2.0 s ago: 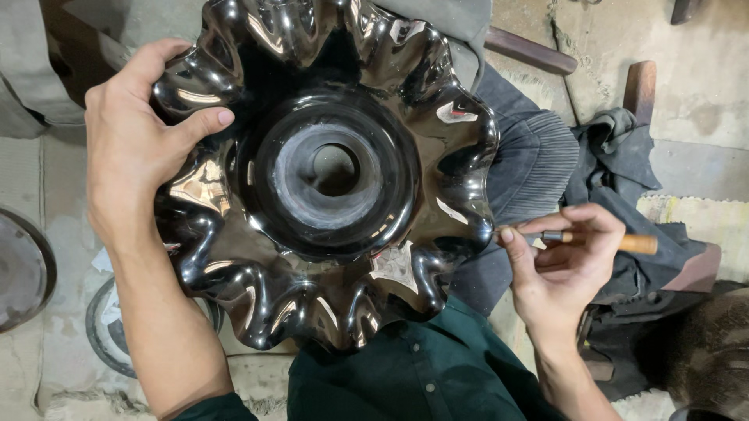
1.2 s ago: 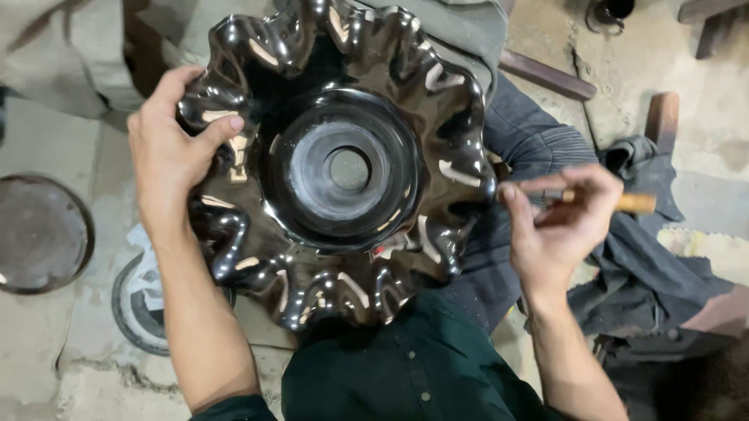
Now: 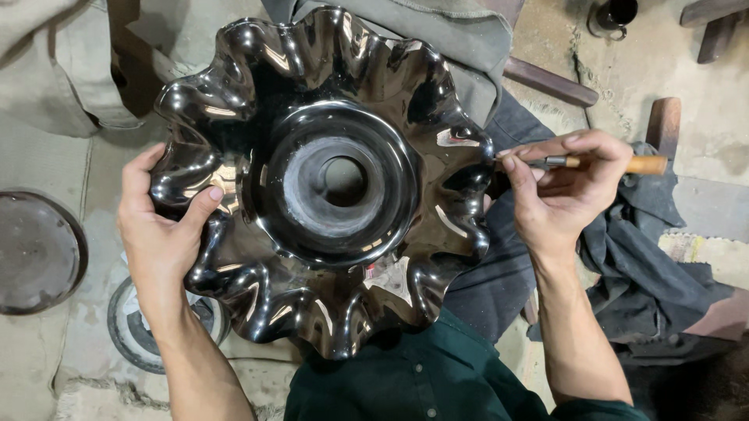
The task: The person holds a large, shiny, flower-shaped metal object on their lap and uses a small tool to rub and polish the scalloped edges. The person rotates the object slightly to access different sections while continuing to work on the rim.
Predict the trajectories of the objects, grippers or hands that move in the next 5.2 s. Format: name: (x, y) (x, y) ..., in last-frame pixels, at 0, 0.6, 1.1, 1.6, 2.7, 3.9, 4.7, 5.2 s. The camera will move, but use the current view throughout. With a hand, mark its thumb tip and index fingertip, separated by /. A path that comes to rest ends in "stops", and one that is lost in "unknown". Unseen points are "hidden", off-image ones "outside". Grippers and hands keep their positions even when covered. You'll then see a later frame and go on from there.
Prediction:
shiny flower-shaped metal piece: (336, 181) (335, 180) (332, 180) (327, 176) (321, 175) (307, 189) (310, 193) (323, 201)
small wooden-handled tool: (582, 163) (570, 186) (557, 204) (552, 205) (541, 195) (539, 256) (525, 302) (556, 203)
left hand: (221, 188)/(167, 154) (223, 187)/(170, 154) (221, 189)/(169, 153) (221, 183)/(164, 145) (214, 182)/(161, 148) (200, 192)/(148, 158) (202, 196)/(153, 168) (223, 253)/(168, 238)
right hand: (515, 154)/(569, 147) (508, 167)/(564, 175) (501, 177)/(555, 188) (496, 182)/(541, 191) (481, 202)/(521, 168) (477, 240)/(529, 227) (475, 266)/(514, 282) (498, 181)/(545, 182)

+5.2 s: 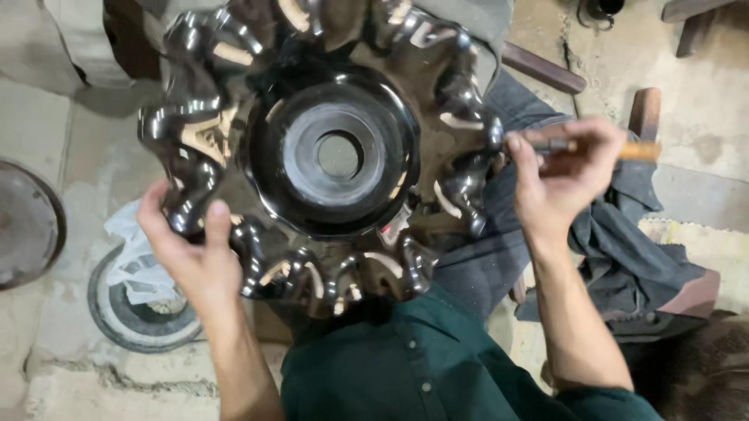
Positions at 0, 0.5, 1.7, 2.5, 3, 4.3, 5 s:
shiny flower-shaped metal piece: (334, 153) (338, 136) (335, 129) (333, 130) (328, 126) (314, 132) (320, 141)
small wooden-handled tool: (580, 147) (580, 134) (558, 165) (555, 162) (551, 160) (541, 179) (552, 211)
left hand: (226, 202)/(166, 183) (238, 184)/(224, 160) (233, 181)/(221, 160) (233, 183)/(216, 162) (226, 173)/(202, 156) (215, 178)/(190, 171) (215, 189)/(201, 190)
right hand: (519, 129)/(570, 124) (517, 120)/(566, 123) (505, 142)/(554, 152) (499, 147)/(545, 147) (491, 159)/(537, 138) (485, 187)/(524, 151) (488, 203)/(538, 189)

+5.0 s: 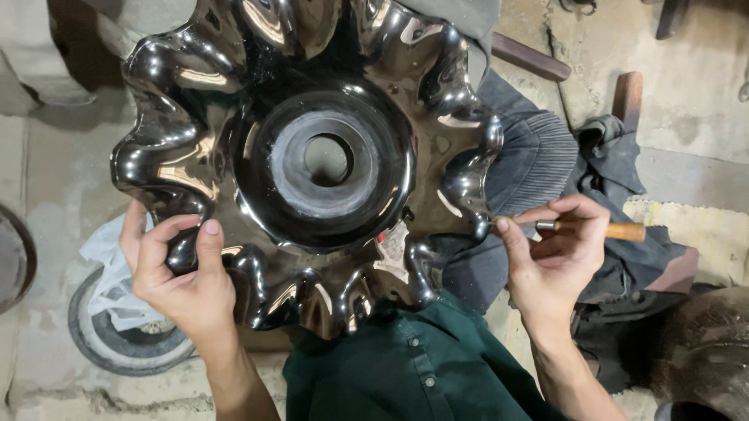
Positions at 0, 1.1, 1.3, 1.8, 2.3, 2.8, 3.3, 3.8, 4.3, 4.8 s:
shiny flower-shaped metal piece: (322, 161) (337, 148) (338, 148) (348, 157) (356, 170) (339, 148) (336, 144) (329, 144) (324, 142) (315, 140)
small wooden-handled tool: (569, 227) (592, 157) (589, 171) (585, 183) (589, 106) (583, 97) (574, 118) (564, 127) (558, 129) (549, 120)
left hand: (214, 222)/(199, 225) (362, 310)/(338, 266) (360, 306)/(337, 266) (378, 312)/(345, 273) (420, 304)/(378, 273) (414, 290)/(373, 260) (413, 288)/(370, 258) (406, 291)/(368, 257) (403, 293)/(364, 258) (397, 287)/(361, 258)
right hand: (502, 218)/(554, 205) (523, 151)/(581, 139) (522, 158)/(577, 158) (526, 163)/(579, 171) (524, 103)/(576, 93) (519, 87)/(574, 85) (513, 103)/(569, 106) (507, 109)/(559, 115) (495, 119)/(547, 114) (487, 136)/(532, 102)

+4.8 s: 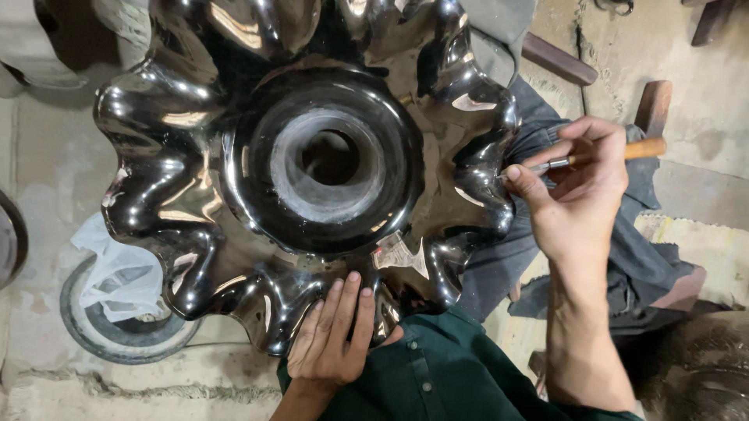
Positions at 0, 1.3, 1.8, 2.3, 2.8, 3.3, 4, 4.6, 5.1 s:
shiny flower-shaped metal piece: (322, 159) (315, 160) (319, 169) (326, 183) (338, 200) (349, 192) (348, 183) (346, 186) (347, 192)
small wooden-handled tool: (580, 159) (599, 202) (598, 257) (594, 283) (612, 258) (628, 184) (607, 219) (592, 231) (588, 238)
left hand: (401, 323)/(365, 288) (393, 328)/(368, 297) (397, 331)/(370, 301) (345, 380)/(318, 316) (307, 326)/(313, 301) (353, 317)/(357, 294) (347, 312)/(354, 292) (386, 361)/(357, 294) (338, 361)/(319, 298)
right hand: (509, 167)/(563, 139) (524, 200)/(578, 173) (526, 226)/(581, 233) (526, 249)/(578, 264) (543, 225)/(597, 240) (556, 167)/(613, 171) (547, 188)/(600, 208) (536, 198)/(586, 220) (534, 204)/(579, 225)

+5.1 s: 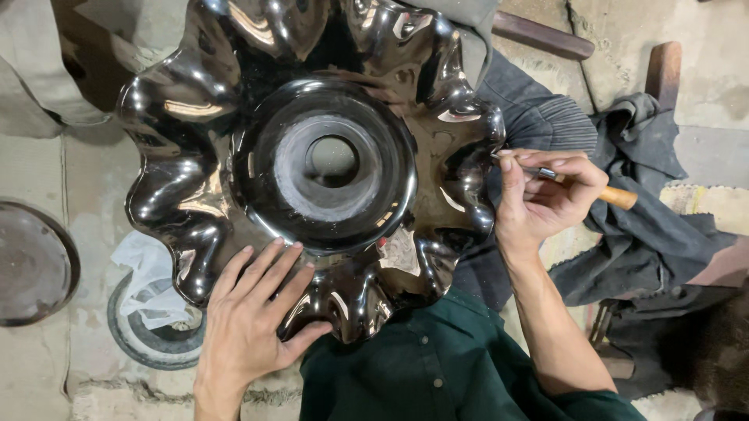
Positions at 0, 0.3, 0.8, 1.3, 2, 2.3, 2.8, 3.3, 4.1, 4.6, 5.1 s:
shiny flower-shaped metal piece: (325, 164) (324, 162) (322, 160) (319, 154) (314, 152) (313, 154) (314, 158) (316, 167) (323, 161) (321, 151) (325, 150)
small wooden-handled tool: (566, 179) (564, 178) (563, 171) (558, 165) (554, 171) (558, 179) (570, 222) (566, 263) (579, 90) (579, 115) (569, 143)
left hand: (332, 324)/(308, 265) (326, 335)/(311, 269) (329, 330)/(307, 268) (330, 324)/(304, 266) (327, 320)/(298, 266) (328, 323)/(299, 268) (325, 327)/(297, 271) (329, 332)/(299, 278) (420, 289)/(373, 259) (415, 284)/(370, 255) (418, 283)/(373, 253)
right hand: (509, 155)/(555, 167) (507, 157)/(552, 167) (499, 161)/(551, 155) (494, 164)/(542, 146) (493, 184)/(532, 146) (498, 191)/(534, 155) (505, 217)/(555, 198) (504, 239)/(550, 244) (505, 97)/(561, 75) (512, 110)/(565, 102) (510, 130)/(562, 133)

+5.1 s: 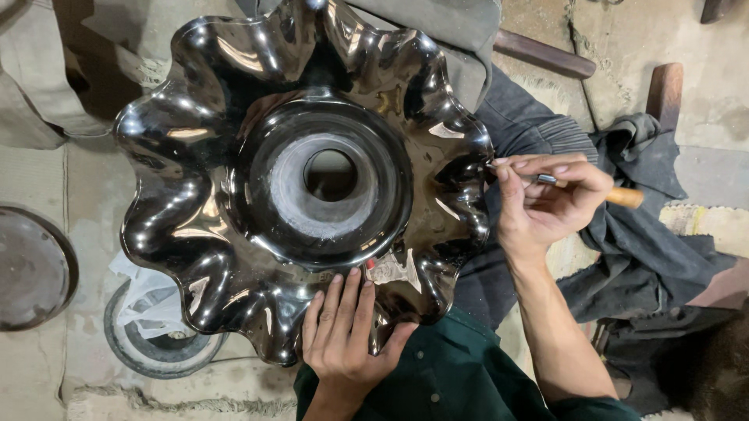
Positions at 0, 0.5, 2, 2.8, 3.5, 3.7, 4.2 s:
small wooden-handled tool: (565, 182) (558, 197) (550, 201) (561, 254) (514, 165) (507, 136) (563, 126)
left hand: (411, 317)/(366, 283) (411, 319)/(368, 283) (317, 364)/(327, 285) (321, 364)/(329, 289) (429, 325)/(397, 275) (441, 345)/(411, 276) (274, 335)/(241, 254)
right hand: (506, 165)/(558, 172) (500, 175)/(547, 183) (487, 209)/(532, 173) (496, 240)/(554, 231) (472, 179)/(471, 175) (469, 152)/(463, 141) (510, 133)/(532, 103)

